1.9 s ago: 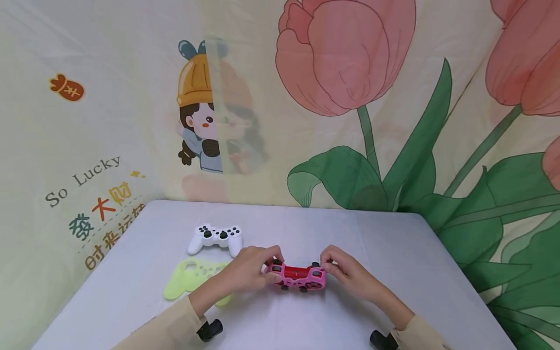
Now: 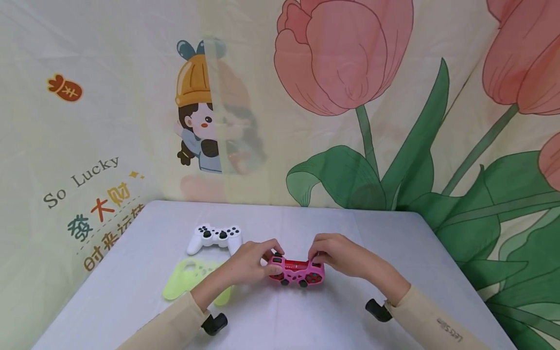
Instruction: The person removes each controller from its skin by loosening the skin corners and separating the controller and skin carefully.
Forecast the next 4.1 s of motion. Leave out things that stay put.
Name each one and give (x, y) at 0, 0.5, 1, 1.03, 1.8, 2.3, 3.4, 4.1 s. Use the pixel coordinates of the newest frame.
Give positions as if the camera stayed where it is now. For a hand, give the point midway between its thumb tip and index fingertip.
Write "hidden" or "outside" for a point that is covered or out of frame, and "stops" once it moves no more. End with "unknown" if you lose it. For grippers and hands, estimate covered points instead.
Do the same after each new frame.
left hand: (279, 264) (280, 262) (282, 260) (282, 259) (282, 254) stops
right hand: (311, 264) (313, 261) (323, 263) (324, 264) (323, 264) (323, 262) (326, 275) (322, 265)

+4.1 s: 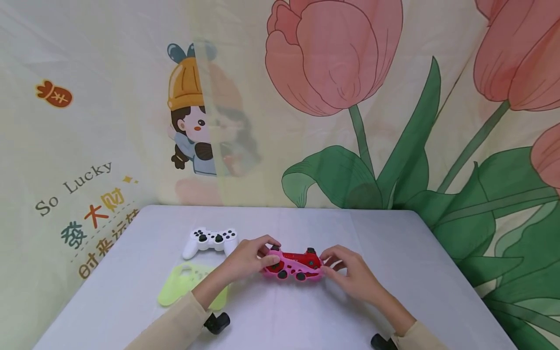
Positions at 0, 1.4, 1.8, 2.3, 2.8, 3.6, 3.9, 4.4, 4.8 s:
red game controller: (294, 262) (293, 265) (294, 267) (295, 269) (295, 274) (296, 280) (296, 281) (297, 282) (299, 285)
pink silicone controller skin: (292, 268) (290, 271) (292, 274) (294, 277) (293, 281) (291, 287) stops
left hand: (278, 255) (278, 258) (280, 263) (281, 268) (286, 272) (280, 271) (279, 271) (280, 274) (284, 277)
right hand: (318, 266) (298, 262) (301, 266) (302, 270) (303, 276) (306, 282) stops

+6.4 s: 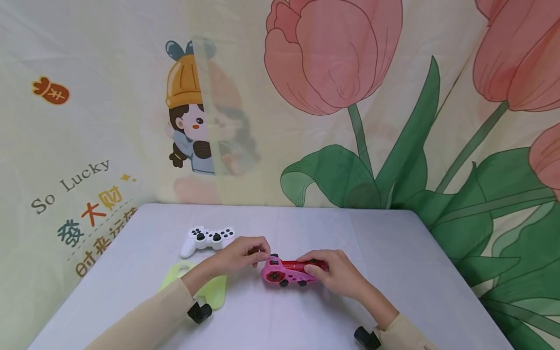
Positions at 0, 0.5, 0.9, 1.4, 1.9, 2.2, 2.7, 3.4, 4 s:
left hand: (266, 259) (269, 254) (278, 256) (280, 263) (278, 262) (279, 264) (276, 261) (267, 261) (267, 258)
right hand: (298, 267) (297, 264) (298, 263) (297, 263) (298, 262) (298, 263) (297, 264) (298, 259) (297, 254)

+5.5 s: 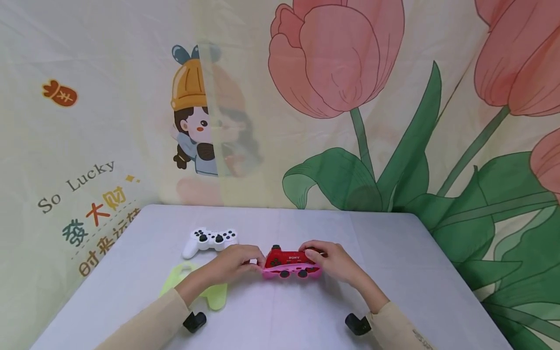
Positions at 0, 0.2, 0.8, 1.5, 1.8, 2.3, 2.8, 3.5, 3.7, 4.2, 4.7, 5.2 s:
red game controller: (293, 261) (293, 261) (292, 258) (293, 255) (294, 254) (288, 259) (288, 266) (283, 276) stops
pink silicone controller skin: (292, 270) (292, 270) (292, 266) (293, 264) (293, 263) (288, 267) (288, 274) (283, 284) stops
left hand: (260, 272) (261, 272) (263, 267) (268, 262) (268, 259) (265, 260) (266, 266) (262, 275) (262, 276) (262, 276) (264, 278) (263, 281)
right hand: (299, 253) (300, 253) (300, 247) (308, 255) (309, 254) (305, 257) (304, 265) (300, 276) (299, 275) (291, 280) stops

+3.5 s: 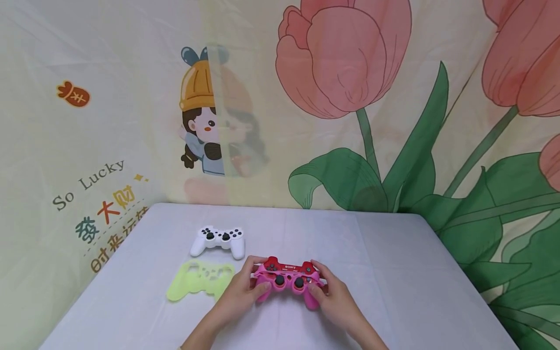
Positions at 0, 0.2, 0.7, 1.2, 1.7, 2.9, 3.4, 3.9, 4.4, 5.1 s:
pink silicone controller skin: (289, 282) (288, 282) (288, 282) (290, 284) (289, 286) (288, 286) (287, 286) (276, 285) stops
right hand: (306, 274) (305, 274) (297, 279) (298, 280) (300, 279) (300, 290) (290, 279) (280, 279) stops

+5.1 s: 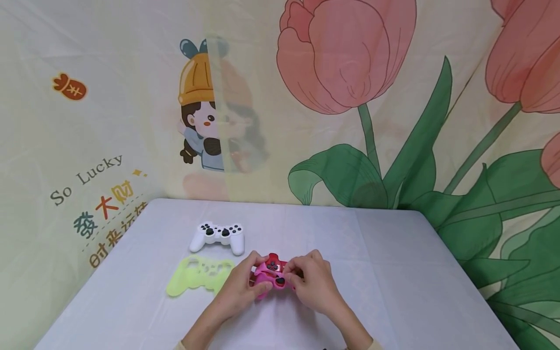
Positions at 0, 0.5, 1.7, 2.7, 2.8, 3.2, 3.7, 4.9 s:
red game controller: (283, 272) (286, 271) (288, 272) (293, 260) stops
pink silicone controller skin: (274, 282) (272, 282) (287, 284) (292, 269) (292, 269) (292, 270) stops
right hand: (282, 278) (283, 290) (306, 274) (312, 269) (313, 269) (314, 269) (315, 274) (311, 279)

